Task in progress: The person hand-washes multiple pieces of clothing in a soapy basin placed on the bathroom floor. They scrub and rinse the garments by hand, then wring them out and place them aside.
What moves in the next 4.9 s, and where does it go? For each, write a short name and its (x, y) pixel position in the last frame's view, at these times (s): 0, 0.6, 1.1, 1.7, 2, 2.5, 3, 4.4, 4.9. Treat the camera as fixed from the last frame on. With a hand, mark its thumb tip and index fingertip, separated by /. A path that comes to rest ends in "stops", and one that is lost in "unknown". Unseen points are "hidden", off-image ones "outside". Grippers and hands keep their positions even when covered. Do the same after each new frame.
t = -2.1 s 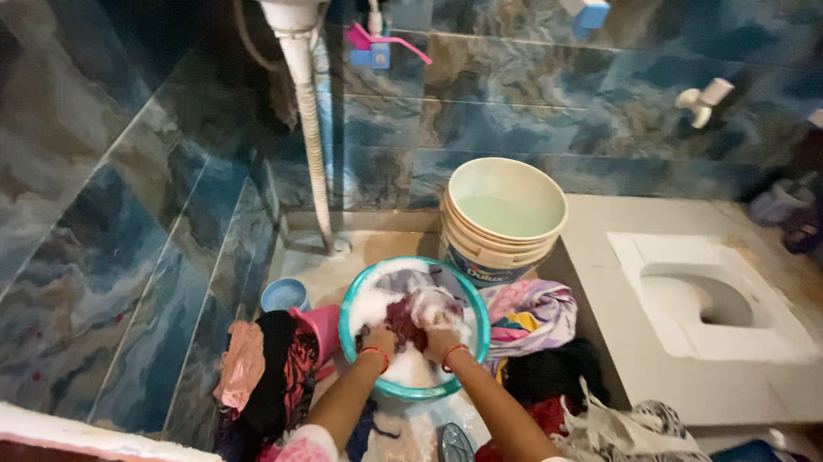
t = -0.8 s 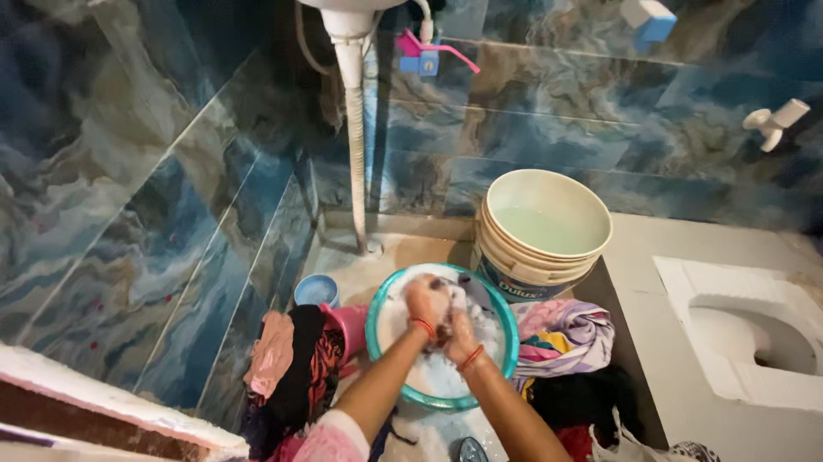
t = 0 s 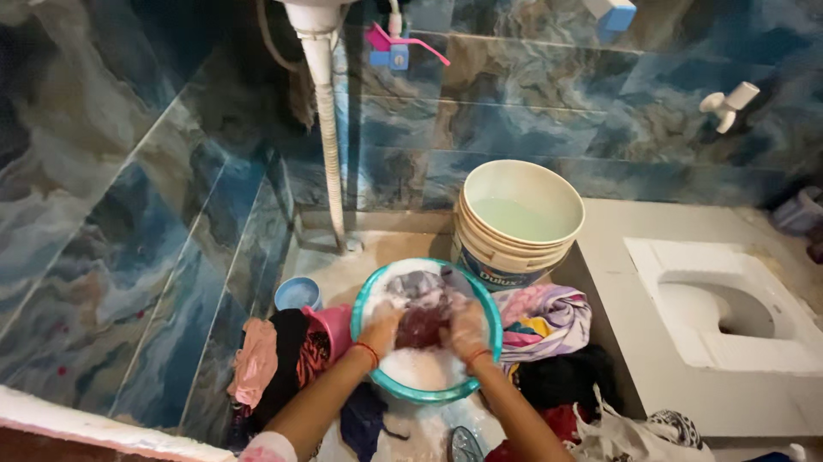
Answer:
maroon garment: (422, 326) (415, 340) (439, 315) (441, 319) (418, 374) (429, 334) (444, 336) (441, 294) (435, 333)
left hand: (402, 323)/(398, 315) (396, 327)/(395, 326) (431, 284)/(430, 281) (433, 311)/(432, 308) (418, 309)/(416, 309) (429, 283)/(426, 283) (438, 298)/(433, 299) (427, 307)/(427, 275) (449, 300)/(449, 294)
right hand: (440, 320)/(444, 306) (423, 339)/(419, 331) (449, 300)/(426, 295) (451, 306)/(441, 290) (420, 361)/(412, 340) (447, 304)/(430, 301) (451, 302)/(432, 301) (443, 281)/(442, 280) (444, 295)/(434, 294)

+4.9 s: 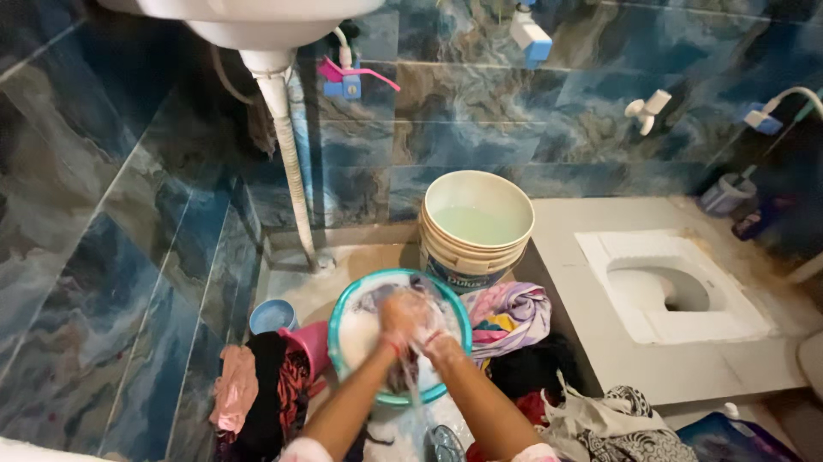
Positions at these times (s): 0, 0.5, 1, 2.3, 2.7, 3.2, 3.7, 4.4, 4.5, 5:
maroon garment: (409, 339) (413, 328) (404, 304) (429, 311) (421, 321) (420, 315) (402, 331) (415, 305) (410, 308) (426, 323)
left hand: (419, 306)/(418, 300) (412, 288)/(408, 295) (397, 275)/(398, 278) (418, 305)/(416, 305) (414, 316)/(408, 319) (376, 369)/(385, 336) (403, 350)/(392, 308) (402, 291)/(393, 281) (398, 290)/(390, 284) (407, 309)/(403, 319)
right hand: (414, 301)/(405, 301) (413, 300)/(404, 300) (402, 308)/(401, 294) (418, 290)/(407, 293) (403, 305)/(396, 307) (410, 348)/(413, 343) (396, 313)/(395, 310) (424, 297)/(403, 291) (420, 293)/(402, 288) (412, 300)/(399, 293)

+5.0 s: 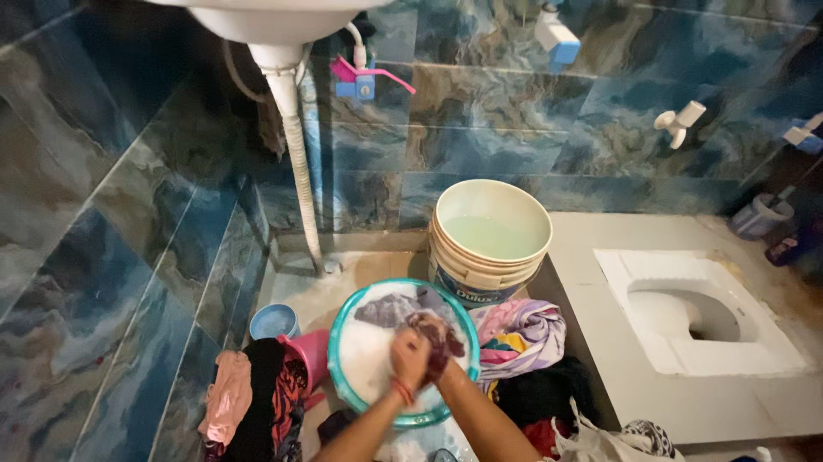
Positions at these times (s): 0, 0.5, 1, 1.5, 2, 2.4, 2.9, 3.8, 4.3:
maroon garment: (436, 343) (414, 360) (406, 351) (404, 343) (406, 369) (392, 369) (398, 376) (423, 357) (395, 365)
left hand: (418, 326)/(413, 336) (404, 339)/(404, 312) (409, 317)/(407, 311) (434, 344)/(427, 349) (405, 336)/(399, 316) (450, 369)/(449, 359) (439, 342)/(433, 343) (414, 367)/(403, 357) (440, 352)/(435, 336)
right hand: (423, 317)/(411, 308) (395, 383)/(379, 372) (418, 321)/(408, 318) (421, 323)/(414, 328) (423, 325)/(408, 326) (422, 329)/(411, 327) (425, 315)/(413, 314) (422, 354)/(419, 345) (425, 329)/(414, 327)

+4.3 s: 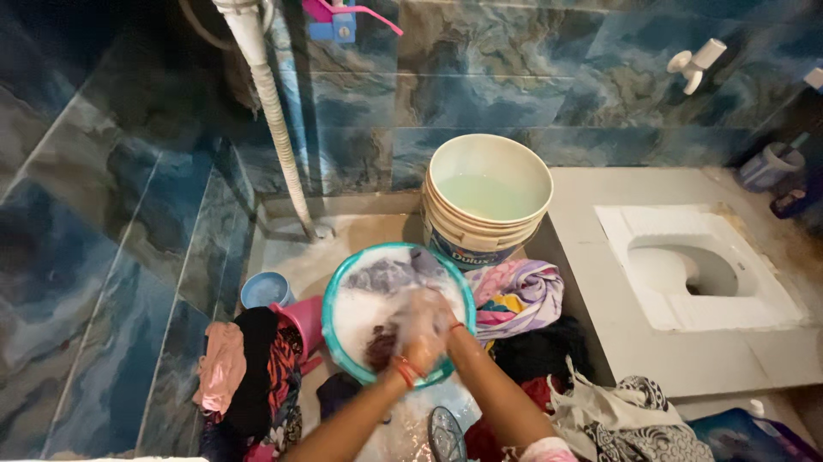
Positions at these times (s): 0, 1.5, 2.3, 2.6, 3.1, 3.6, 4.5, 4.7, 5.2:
maroon garment: (391, 339) (389, 313) (399, 319) (409, 281) (413, 325) (408, 336) (428, 270) (427, 273) (427, 264)
left hand: (436, 325)/(431, 310) (385, 253)/(379, 275) (421, 282)/(403, 247) (438, 261)/(421, 244) (411, 271)/(421, 253) (435, 270)/(430, 262) (416, 273)/(396, 256) (430, 288)/(425, 268) (438, 274)/(430, 252)
right hand: (421, 302)/(410, 300) (405, 334)/(395, 328) (397, 260)/(402, 207) (398, 312)/(437, 238) (396, 303)/(416, 267) (397, 289)/(415, 279) (397, 267)/(407, 261) (395, 286)/(404, 260) (404, 306)/(405, 277)

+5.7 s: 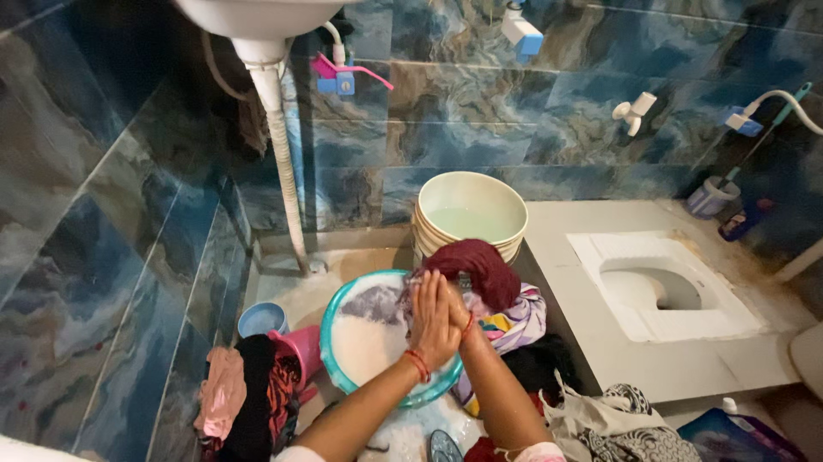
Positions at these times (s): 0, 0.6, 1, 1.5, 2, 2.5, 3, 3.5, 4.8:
maroon garment: (468, 271) (461, 279) (455, 286) (419, 299) (408, 288) (316, 445) (314, 398) stops
left hand: (454, 319)/(438, 275) (430, 280)/(404, 254) (425, 281)/(421, 271) (418, 285)/(416, 275) (394, 279)/(388, 270) (298, 416)/(317, 384) (349, 349)/(333, 331) (345, 356)/(339, 331) (346, 353)/(342, 329)
right hand: (424, 297)/(421, 273) (414, 294)/(412, 279) (422, 293)/(421, 278) (409, 308)/(413, 291) (379, 331)/(387, 310) (419, 359)/(427, 344) (403, 369)/(411, 358) (380, 329)/(386, 315) (394, 394)/(395, 389)

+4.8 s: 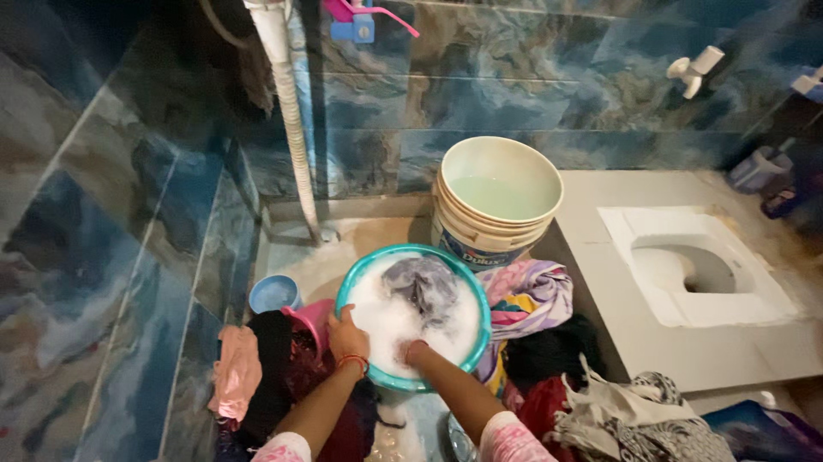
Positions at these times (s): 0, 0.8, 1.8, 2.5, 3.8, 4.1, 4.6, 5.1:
grey garment: (423, 285) (428, 293) (407, 273) stops
black garment: (550, 352) (550, 352) (550, 352) (562, 332) (462, 321) (445, 293) (401, 318) (400, 317)
left hand: (355, 331)/(351, 306) (354, 330)/(350, 306) (350, 329)/(344, 305) (352, 344)/(326, 324) (350, 335)/(339, 330) (354, 336)/(345, 335) (340, 326)/(332, 326) (343, 326)/(335, 320)
right hand: (403, 371)/(404, 365) (446, 243)/(448, 244) (434, 320)/(433, 314) (577, 307)/(583, 301) (522, 309)/(529, 301) (472, 262)/(476, 247) (492, 321)/(499, 304) (516, 281)/(507, 286)

